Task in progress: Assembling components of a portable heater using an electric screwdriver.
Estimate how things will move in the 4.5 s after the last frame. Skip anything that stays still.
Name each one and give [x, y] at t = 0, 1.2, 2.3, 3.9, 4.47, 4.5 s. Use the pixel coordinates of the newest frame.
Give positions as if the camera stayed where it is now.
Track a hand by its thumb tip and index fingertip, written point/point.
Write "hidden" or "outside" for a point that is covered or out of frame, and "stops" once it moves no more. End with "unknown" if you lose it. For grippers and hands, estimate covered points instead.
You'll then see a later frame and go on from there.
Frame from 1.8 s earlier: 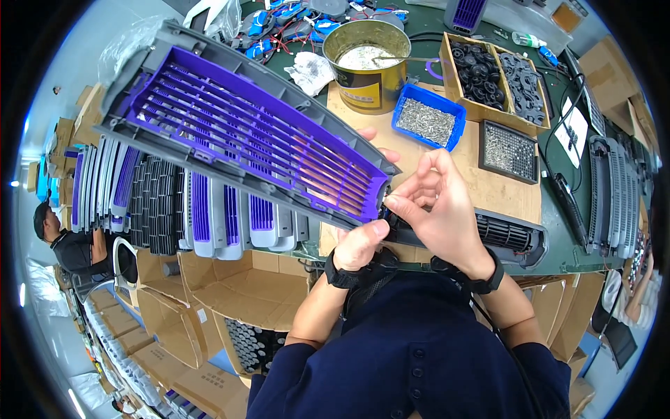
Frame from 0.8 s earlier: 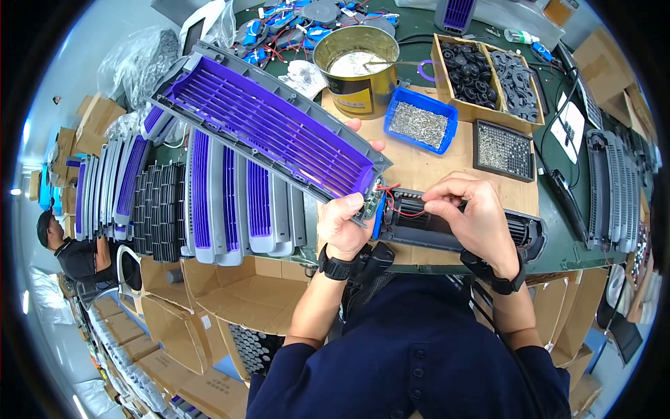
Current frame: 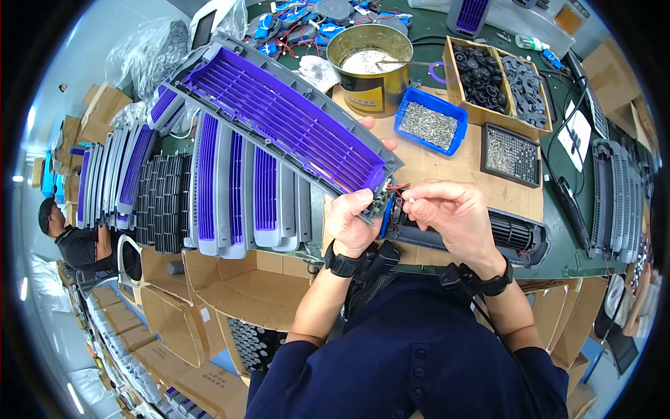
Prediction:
gray front cover with purple grille: [288, 126] [287, 118] [293, 120] [300, 112] [456, 57] [474, 49]
left hand: [371, 195]/[347, 121] [377, 197]/[360, 123] [360, 184]/[349, 122] [361, 170]/[355, 115] [439, 251]/[373, 92] [428, 249]/[367, 92]
right hand: [411, 205]/[404, 194] [393, 212]/[401, 196] [385, 207]/[405, 200] [395, 206]/[385, 188] [417, 231]/[398, 85] [422, 243]/[396, 81]

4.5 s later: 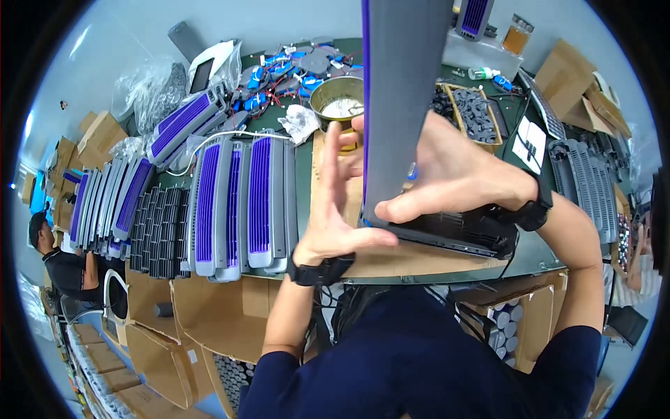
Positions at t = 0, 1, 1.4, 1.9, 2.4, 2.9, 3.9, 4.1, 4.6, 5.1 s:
gray front cover with purple grille: [400, 84] hidden hidden [641, 160] [581, 59] [411, 72] [394, 145] [399, 142] [415, 147] [458, 169]
gray rear housing with black fan rotor: [445, 230] [503, 205] [528, 196] [478, 190] [436, 205] [417, 225] [425, 251] [425, 251] [425, 246] [429, 239]
left hand: [397, 242]/[339, 128] [469, 247]/[469, 168] [316, 189]/[290, 157] [317, 192]/[298, 176] [398, 200]/[369, 70] [375, 219]/[335, 159] [357, 233]/[374, 209] [359, 229]/[377, 213] [366, 280]/[372, 215] [374, 263]/[368, 208]
right hand: [383, 212]/[356, 114] [650, 199]/[628, 121] unknown

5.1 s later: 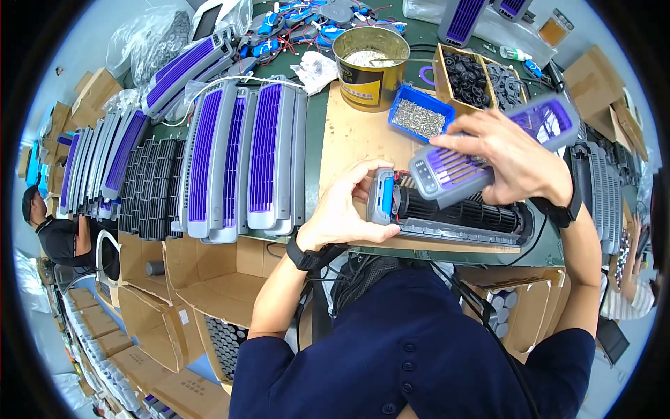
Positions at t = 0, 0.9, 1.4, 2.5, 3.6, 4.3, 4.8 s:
gray front cover with purple grille: [497, 147] [472, 174] [466, 180] [236, 204] [172, 179] [173, 180] [170, 173]
gray rear housing with black fan rotor: [455, 215] [445, 204] [444, 208] [219, 152] [151, 139] [152, 143] [145, 149]
white charging cable: [239, 78] [239, 78] [239, 78] [239, 78] [219, 78] [214, 83] [206, 89]
left hand: [393, 233]/[391, 170] [434, 212]/[402, 138] [421, 195]/[396, 131] [253, 234]/[209, 141] [200, 163]/[168, 156] [203, 163]/[168, 157] [205, 156]/[179, 153]
right hand: [488, 184]/[441, 139] [468, 223]/[444, 135] [454, 222]/[439, 138] [369, 250]/[337, 163] [266, 103]/[267, 93] [262, 117]/[269, 102] [265, 108]/[261, 96]

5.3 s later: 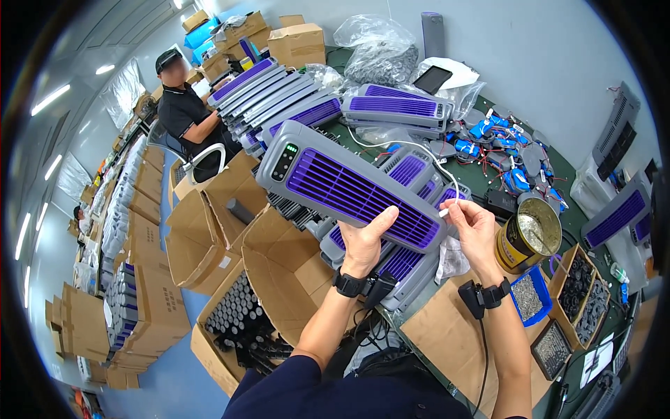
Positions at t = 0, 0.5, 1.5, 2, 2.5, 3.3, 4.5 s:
gray front cover with purple grille: [356, 196] [359, 197] [407, 278] [486, 358] [491, 363] [493, 361] [485, 360]
gray rear housing with black fan rotor: [364, 169] [368, 168] [425, 243] [504, 332] stops
white charging cable: [410, 145] [420, 147] [435, 160] stops
left hand: [394, 211]/[372, 186] [399, 213]/[373, 185] [449, 311]/[442, 245] [482, 339]/[474, 267] [489, 346]/[482, 285] [492, 341]/[483, 283] unknown
right hand: [450, 204]/[444, 204] [457, 199]/[449, 206] [489, 328]/[490, 295] [535, 392]/[532, 377] stops

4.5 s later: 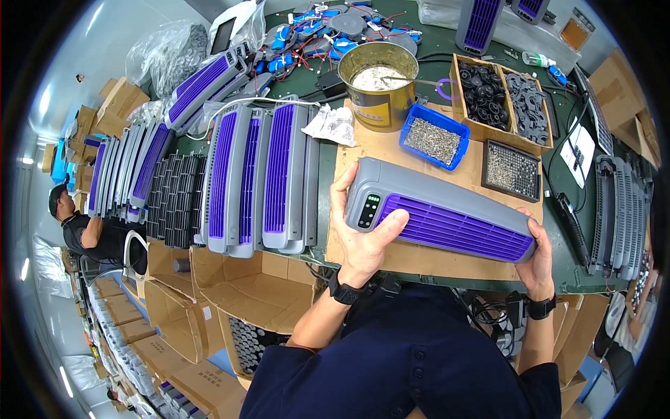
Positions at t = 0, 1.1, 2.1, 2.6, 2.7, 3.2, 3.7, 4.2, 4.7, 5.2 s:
gray front cover with purple grille: [448, 225] [428, 245] [447, 242] stops
gray rear housing with black fan rotor: [450, 189] [424, 208] [449, 216] stops
small silver screw: hidden hidden hidden hidden hidden [410, 154] [391, 180] [385, 183] hidden hidden
right hand: [533, 219]/[517, 210] [485, 273]/[482, 208] [436, 137]/[438, 132] [439, 135]/[439, 137] [435, 134]/[435, 134] [423, 157]/[415, 151] [402, 179]/[399, 175] [411, 166]/[402, 164] [432, 148]/[427, 141] [440, 141]/[442, 140]

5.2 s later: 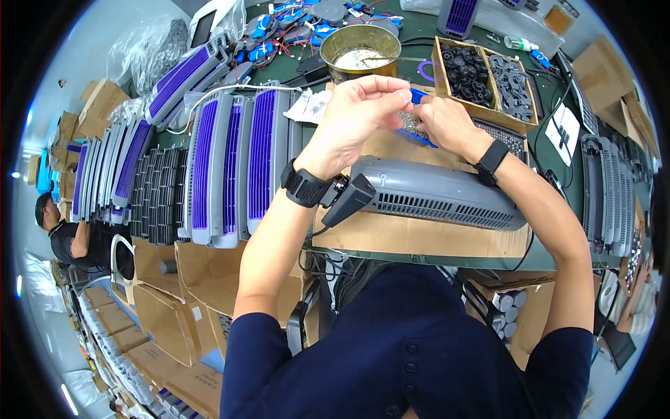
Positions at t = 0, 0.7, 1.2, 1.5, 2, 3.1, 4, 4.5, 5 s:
small silver screw: hidden [454, 152] [449, 170] hidden hidden hidden hidden hidden hidden
small silver screw: hidden hidden [421, 122] [430, 192] [446, 219] hidden hidden hidden hidden
small silver screw: hidden hidden hidden hidden hidden hidden [517, 222] [502, 228] [499, 226]
small silver screw: hidden hidden hidden hidden hidden hidden [410, 113] [504, 165] [506, 183]
left hand: [405, 92]/[408, 89] [403, 128]/[402, 117] [414, 121]/[411, 115] [426, 192]/[423, 186] [440, 221]/[439, 217] [404, 122]/[400, 112] [403, 108]/[406, 105] [496, 156]/[498, 154] [503, 176]/[507, 173]
right hand: [425, 121]/[427, 120] [462, 153]/[461, 150] [460, 168]/[459, 165] [467, 172]/[464, 170] [465, 169]/[459, 164] [428, 114]/[426, 114] [520, 230]/[519, 223] [505, 230]/[511, 232] [504, 229]/[511, 233]

